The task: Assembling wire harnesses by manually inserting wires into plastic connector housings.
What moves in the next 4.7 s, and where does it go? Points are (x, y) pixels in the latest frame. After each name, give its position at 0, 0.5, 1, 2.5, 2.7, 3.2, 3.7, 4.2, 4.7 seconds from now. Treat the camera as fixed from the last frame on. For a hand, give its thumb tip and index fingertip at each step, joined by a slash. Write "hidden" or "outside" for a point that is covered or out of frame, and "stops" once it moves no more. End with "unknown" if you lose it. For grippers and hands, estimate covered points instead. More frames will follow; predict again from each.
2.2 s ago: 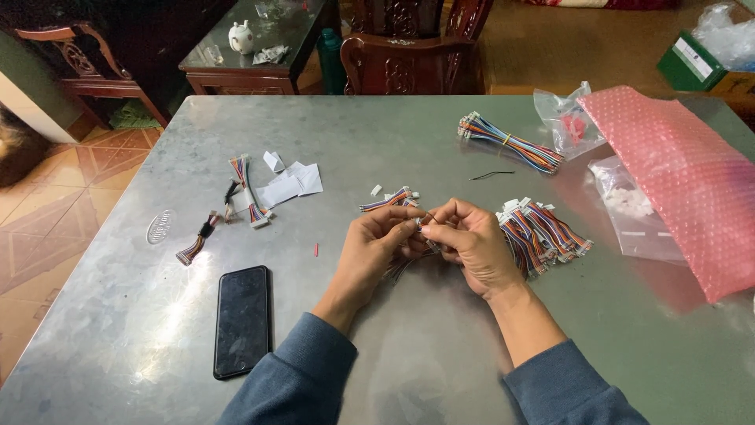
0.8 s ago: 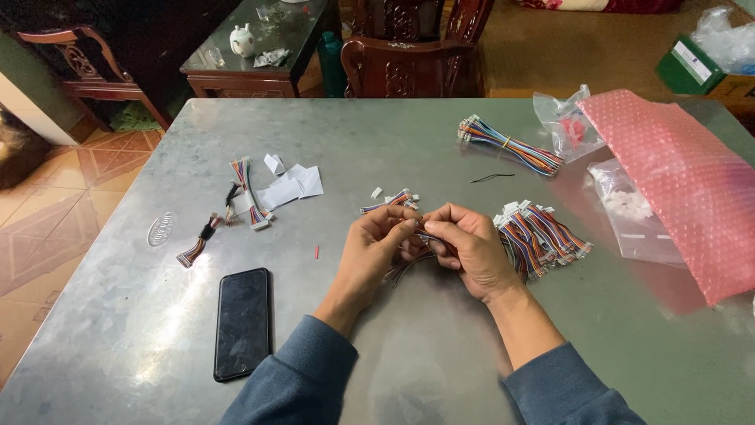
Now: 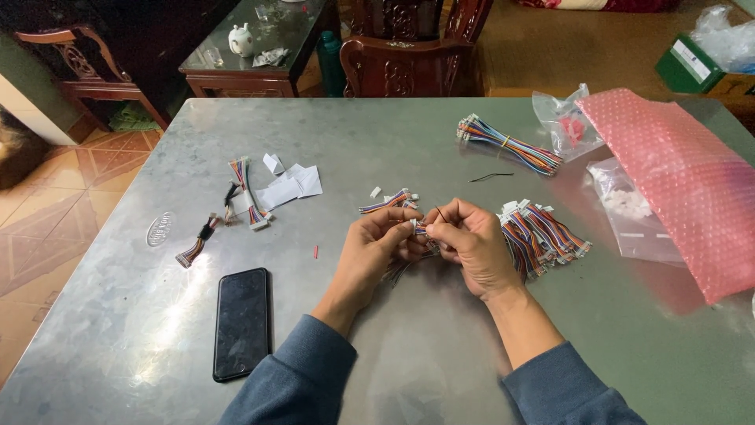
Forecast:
multicolored wire harness with white connectors: (427, 233) (426, 232) (426, 233) (498, 219) (492, 223) (490, 231) hidden hidden hidden
multicolored wire harness with white connectors: hidden hidden hidden (407, 259) (407, 259) (406, 254) (424, 205) (437, 210) (428, 206)
left hand: (412, 225)/(421, 216) (410, 225)/(420, 214) (412, 227)/(421, 215) (362, 203)/(369, 195) (378, 220)/(384, 211) (378, 225)/(382, 218) (412, 221)/(411, 224) (435, 247)/(411, 223) (416, 233)/(411, 227)
right hand: (425, 228)/(436, 229) (422, 230)/(433, 231) (428, 222)/(435, 221) (483, 215)/(487, 215) (479, 218)/(478, 214) (419, 249)/(415, 247) (427, 220)/(436, 197) (422, 216)/(431, 221) (415, 211)/(423, 225)

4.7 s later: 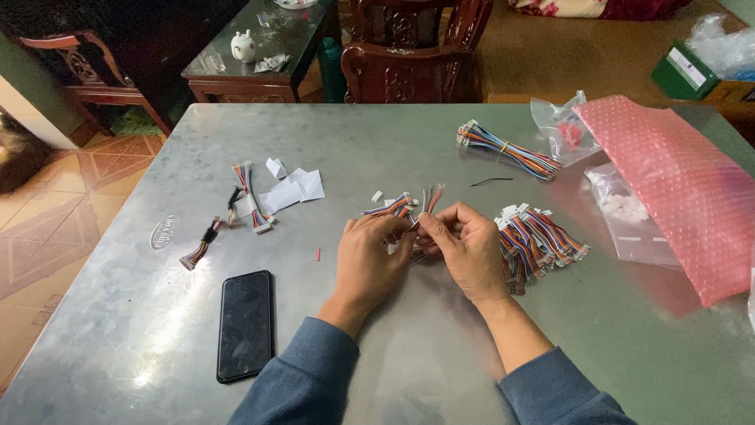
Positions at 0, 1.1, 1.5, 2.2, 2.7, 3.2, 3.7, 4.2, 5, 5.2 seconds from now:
multicolored wire harness with white connectors: (428, 210) (439, 218) (446, 224) (442, 221) (437, 223) stops
left hand: (416, 237)/(412, 230) (397, 263)/(394, 251) (395, 273)/(388, 259) (411, 229)/(411, 217) (409, 221)/(410, 211) (401, 220)/(409, 202) (406, 224)/(414, 206) (404, 223)/(412, 207) (409, 222)/(411, 216) (408, 226)/(411, 209)
right hand: (416, 215)/(424, 228) (433, 212)/(436, 214) (436, 219)/(442, 216) (429, 224)/(434, 221) (419, 228)/(430, 226) (412, 233)/(421, 229) (413, 235)/(419, 231) (412, 234)/(418, 234) (413, 225)/(420, 223) (422, 227)/(427, 225)

